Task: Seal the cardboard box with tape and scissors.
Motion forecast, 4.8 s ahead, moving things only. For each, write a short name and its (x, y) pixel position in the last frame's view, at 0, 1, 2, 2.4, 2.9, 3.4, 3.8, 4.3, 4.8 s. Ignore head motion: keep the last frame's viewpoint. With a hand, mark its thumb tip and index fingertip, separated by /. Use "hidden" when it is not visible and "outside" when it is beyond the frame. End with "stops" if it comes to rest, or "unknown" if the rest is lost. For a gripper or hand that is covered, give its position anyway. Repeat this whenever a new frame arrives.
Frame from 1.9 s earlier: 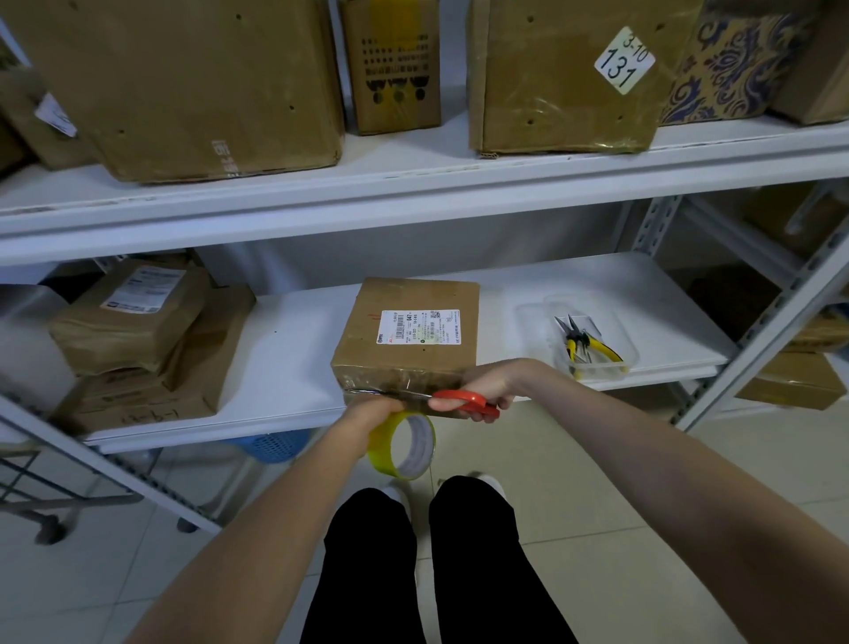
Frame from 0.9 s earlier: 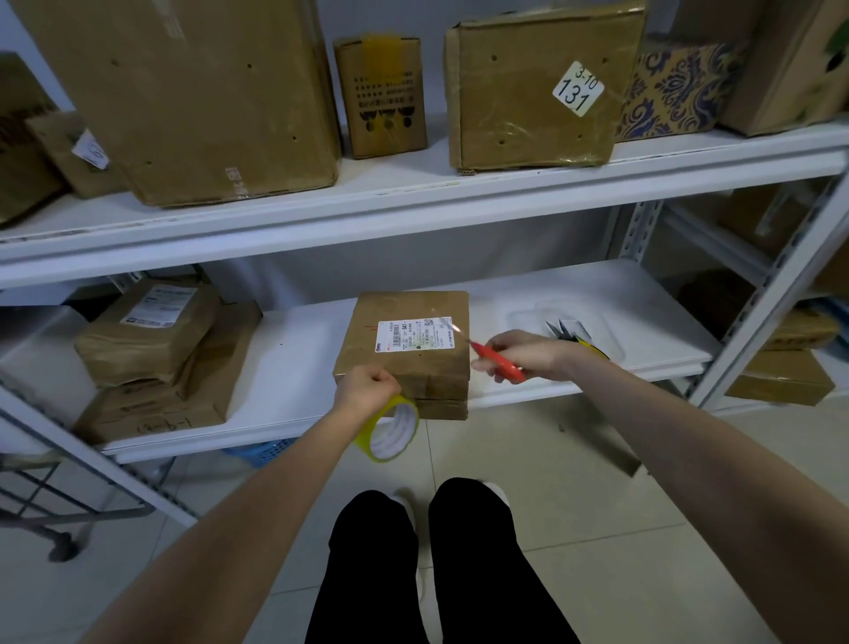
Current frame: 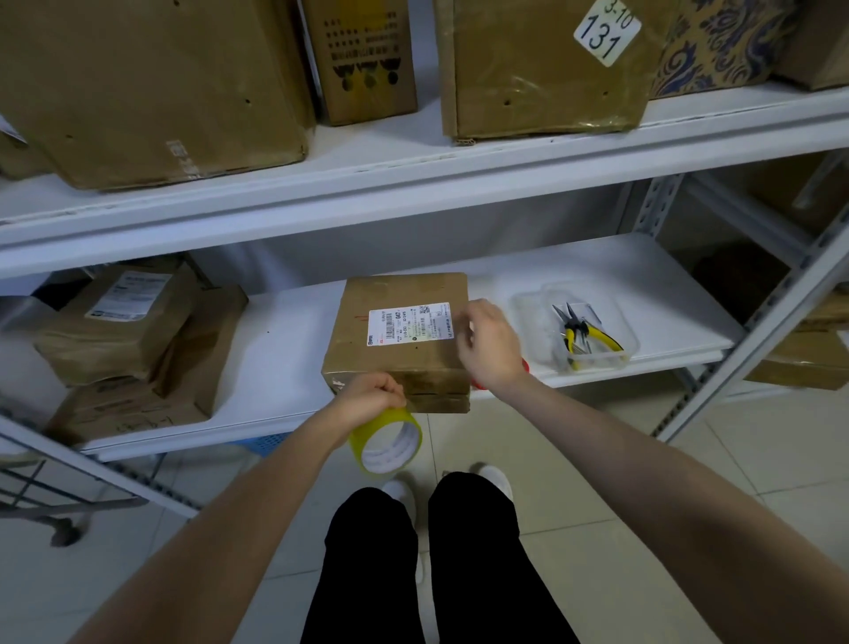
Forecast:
small cardboard box with white shipping label: (401, 337) (389, 352) (364, 340) stops
yellow tape roll: (386, 441) (366, 447) (356, 423) (378, 426) (383, 438) (368, 430) (380, 404) (383, 407) (384, 413)
left hand: (403, 402)/(405, 400) (381, 401)/(382, 403) (353, 377)/(354, 381) (374, 385)/(375, 365) (403, 389)/(395, 379) (377, 390)/(374, 385) (372, 362)/(368, 355) (390, 362)/(379, 356) (385, 375)/(393, 369)
right hand: (464, 327)/(458, 317) (424, 344)/(453, 299) (366, 370)/(375, 382) (394, 377)/(399, 388) (434, 362)/(442, 378) (405, 342)/(412, 352) (396, 333)/(402, 337) (396, 341)/(404, 337) (406, 356)/(387, 355)

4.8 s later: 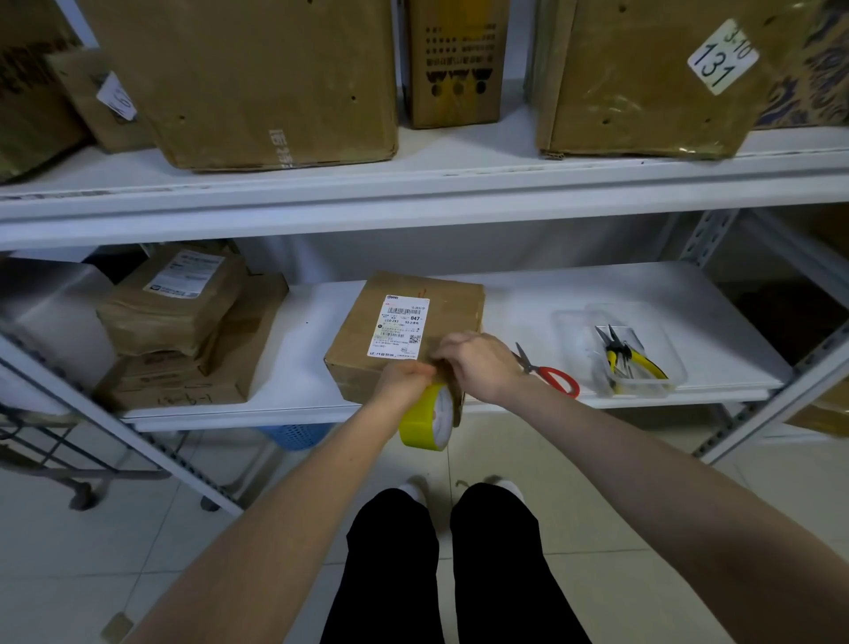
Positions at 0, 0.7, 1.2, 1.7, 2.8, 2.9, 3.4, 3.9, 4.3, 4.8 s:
yellow tape roll: (427, 416) (426, 419) (411, 458) (421, 458) (418, 453) (415, 455) (416, 454) (410, 458) (380, 463) (380, 456)
red-handled scissors: (543, 374) (543, 374) (543, 374) (543, 374) (525, 380) (524, 387) (519, 438) (486, 425) (482, 430) (477, 442)
left hand: (432, 378)/(439, 373) (423, 393)/(416, 396) (425, 415)/(414, 405) (429, 414)/(423, 408) (426, 413)/(427, 416) (425, 415)/(426, 416) (431, 413)/(421, 410) (430, 419)/(424, 407) (406, 423)/(394, 406) (394, 408)/(398, 411)
right hand: (453, 361)/(432, 358) (429, 374)/(435, 362) (431, 377)/(429, 351) (425, 381)/(436, 357) (515, 395)/(534, 398) (506, 396)/(526, 412) (480, 423)/(516, 447) (448, 412)/(486, 430) (448, 425)/(477, 428) (442, 438)/(463, 437)

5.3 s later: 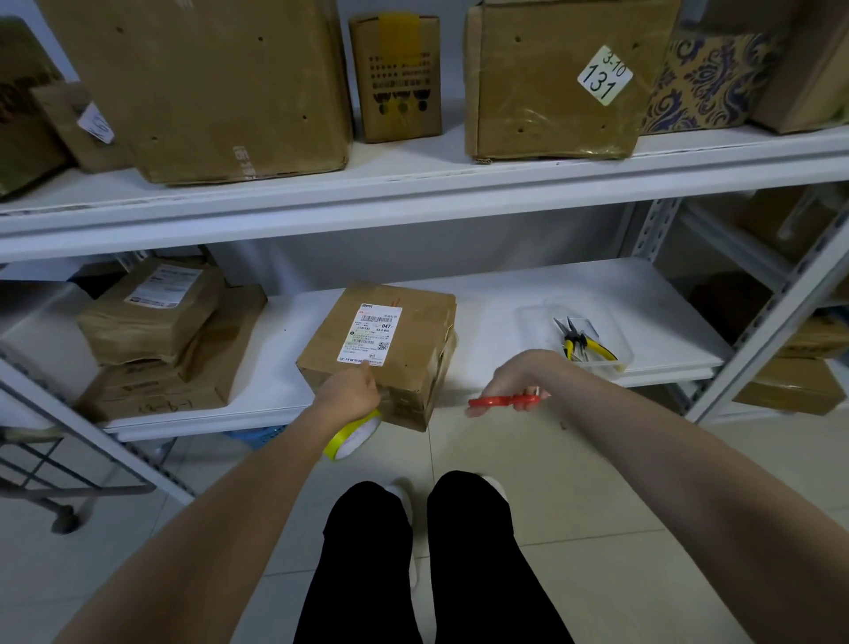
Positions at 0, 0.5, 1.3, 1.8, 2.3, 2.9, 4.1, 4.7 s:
yellow tape roll: (352, 436) (341, 428) (345, 432) (373, 424) (328, 433) (337, 421) (344, 407) (342, 391)
red-handled scissors: (496, 401) (475, 356) stops
left hand: (367, 376)/(368, 372) (353, 379)/(357, 391) (352, 384)/(352, 398) (386, 386)/(388, 379) (347, 393)/(343, 393) (343, 380)/(350, 387) (354, 362)/(356, 372) (357, 351)/(342, 361)
right hand: (466, 415)/(506, 408) (470, 365)/(492, 356) (396, 420)/(403, 388) (444, 362)/(427, 340) (422, 339)/(423, 321) (403, 362)/(390, 340) (357, 355)/(360, 367) (371, 338)/(373, 347)

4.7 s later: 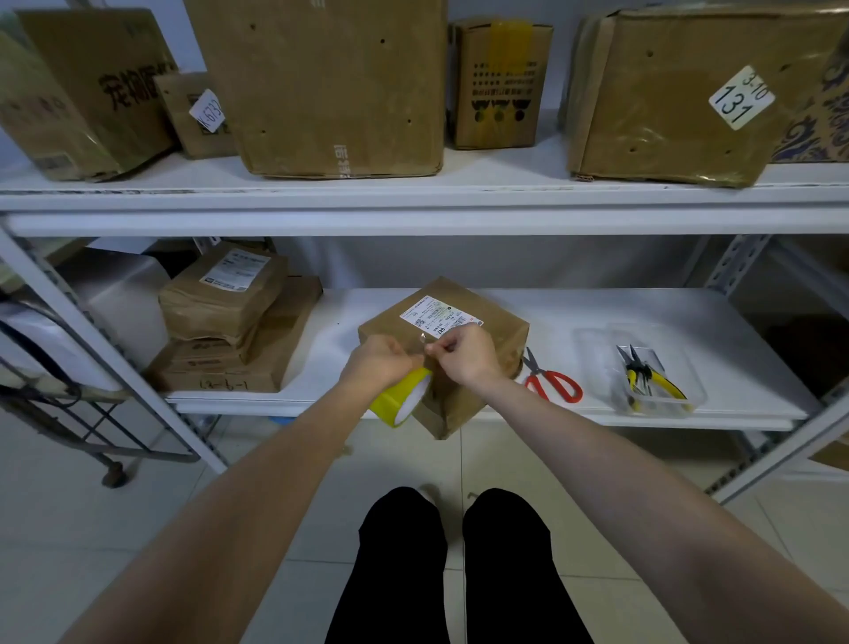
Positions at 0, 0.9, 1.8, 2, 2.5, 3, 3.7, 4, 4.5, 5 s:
yellow tape roll: (401, 396) (385, 431) (408, 434) (408, 435) (411, 434) (412, 433) (411, 432) (406, 423) (395, 461) (399, 462)
left hand: (420, 356)/(404, 365) (406, 390)/(401, 390) (418, 401)/(434, 367) (418, 400)/(436, 369) (419, 396)/(439, 365) (425, 398)/(434, 363) (430, 396)/(434, 360) (411, 403)/(406, 413) (415, 419)/(389, 420) (417, 424)/(414, 423)
right hand: (432, 345)/(433, 354) (451, 338)/(457, 339) (464, 347)/(458, 311) (463, 353)/(453, 296) (439, 372)/(443, 345) (508, 351)/(501, 335) (503, 370)/(498, 340) (426, 378)/(441, 364) (429, 382)/(442, 358) (452, 353)/(453, 349)

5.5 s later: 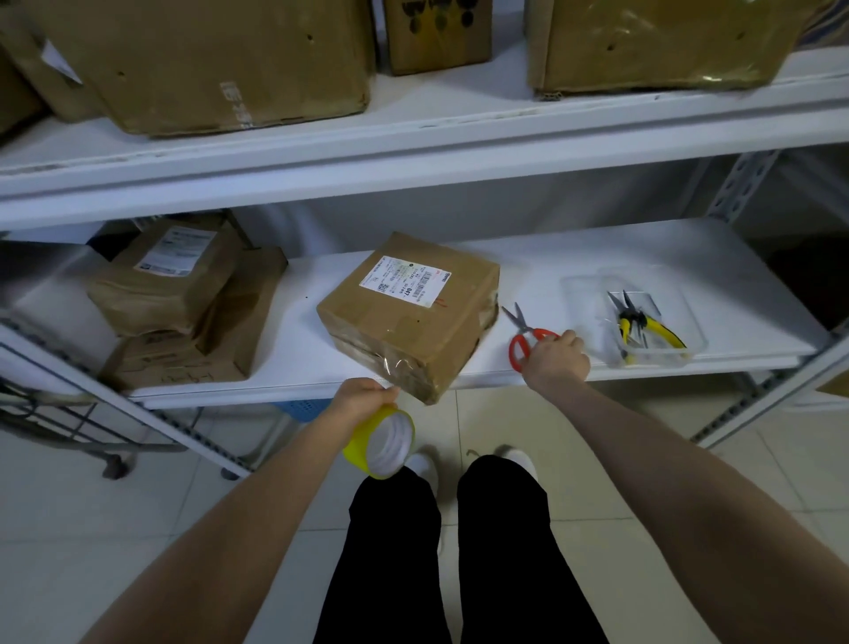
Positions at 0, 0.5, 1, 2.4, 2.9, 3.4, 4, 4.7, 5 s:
small cardboard box with white shipping label: (410, 313) (410, 313) (410, 313) (410, 313) (410, 313) (410, 313) (403, 323) (392, 281) (389, 276)
yellow tape roll: (379, 442) (376, 443) (375, 442) (362, 416) (361, 425) (366, 422) (339, 412) (412, 397) (410, 402)
red-handled scissors: (528, 339) (554, 374) (481, 470) (442, 482) (553, 469) (519, 341) (499, 399) stops
left hand: (397, 390)/(388, 403) (393, 392)/(385, 407) (389, 391)/(378, 397) (380, 371)/(376, 378) (382, 377)/(380, 384) (385, 376)/(382, 380) (336, 369)/(341, 373) (436, 345)/(430, 350) (444, 356)/(442, 361)
right hand: (522, 343)/(554, 341) (534, 386)/(557, 387) (445, 419)/(480, 432) (437, 435)/(463, 426) (515, 435)/(565, 434) (502, 328)/(512, 317) (440, 358)/(431, 324) (419, 334)/(462, 263) (423, 329)/(454, 252)

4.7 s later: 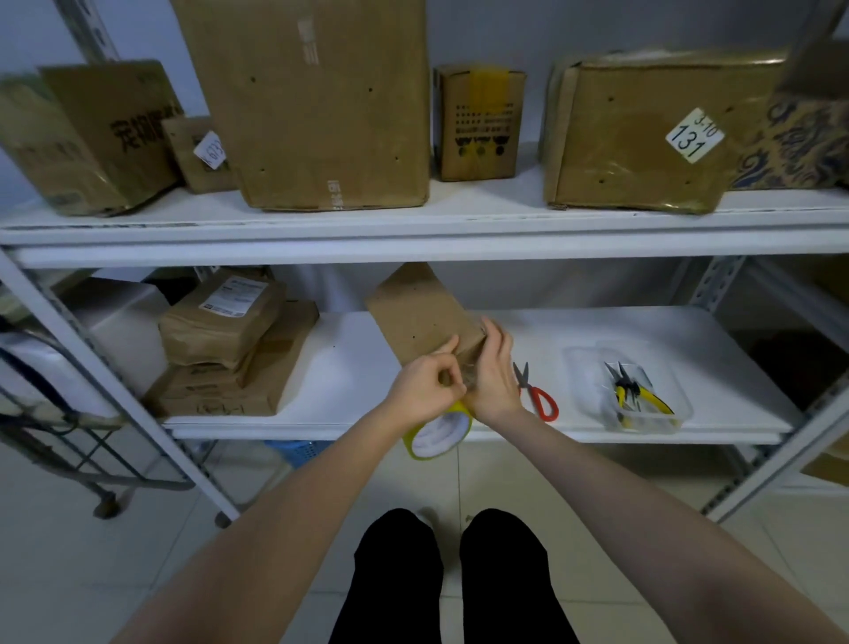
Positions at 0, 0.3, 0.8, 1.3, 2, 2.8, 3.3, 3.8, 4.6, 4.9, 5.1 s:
small cardboard box with white shipping label: (424, 332) (423, 327) (439, 343) (431, 367) (430, 372) (421, 365) (420, 367) (424, 367) (420, 374) stops
yellow tape roll: (438, 429) (437, 433) (405, 403) (395, 396) (412, 381) (476, 417) (472, 428) (471, 428) (438, 386) (413, 404) (402, 403)
left hand: (460, 387)/(456, 388) (467, 395)/(467, 398) (420, 356)/(418, 361) (402, 349)/(404, 356) (421, 335)/(420, 343) (433, 353)/(444, 330) (423, 371)/(442, 349) (436, 356)/(455, 327) (461, 369)/(447, 370) (442, 372)/(409, 371) (443, 369)/(409, 362)
right hand: (445, 378)/(483, 322) (448, 373)/(479, 311) (449, 382)/(500, 309) (458, 392)/(464, 325) (431, 330)/(435, 335) (473, 373)/(474, 380) (463, 378)/(464, 383) (460, 380)/(462, 384) (448, 338)/(452, 346) (458, 352)/(462, 365) (452, 345)/(456, 364)

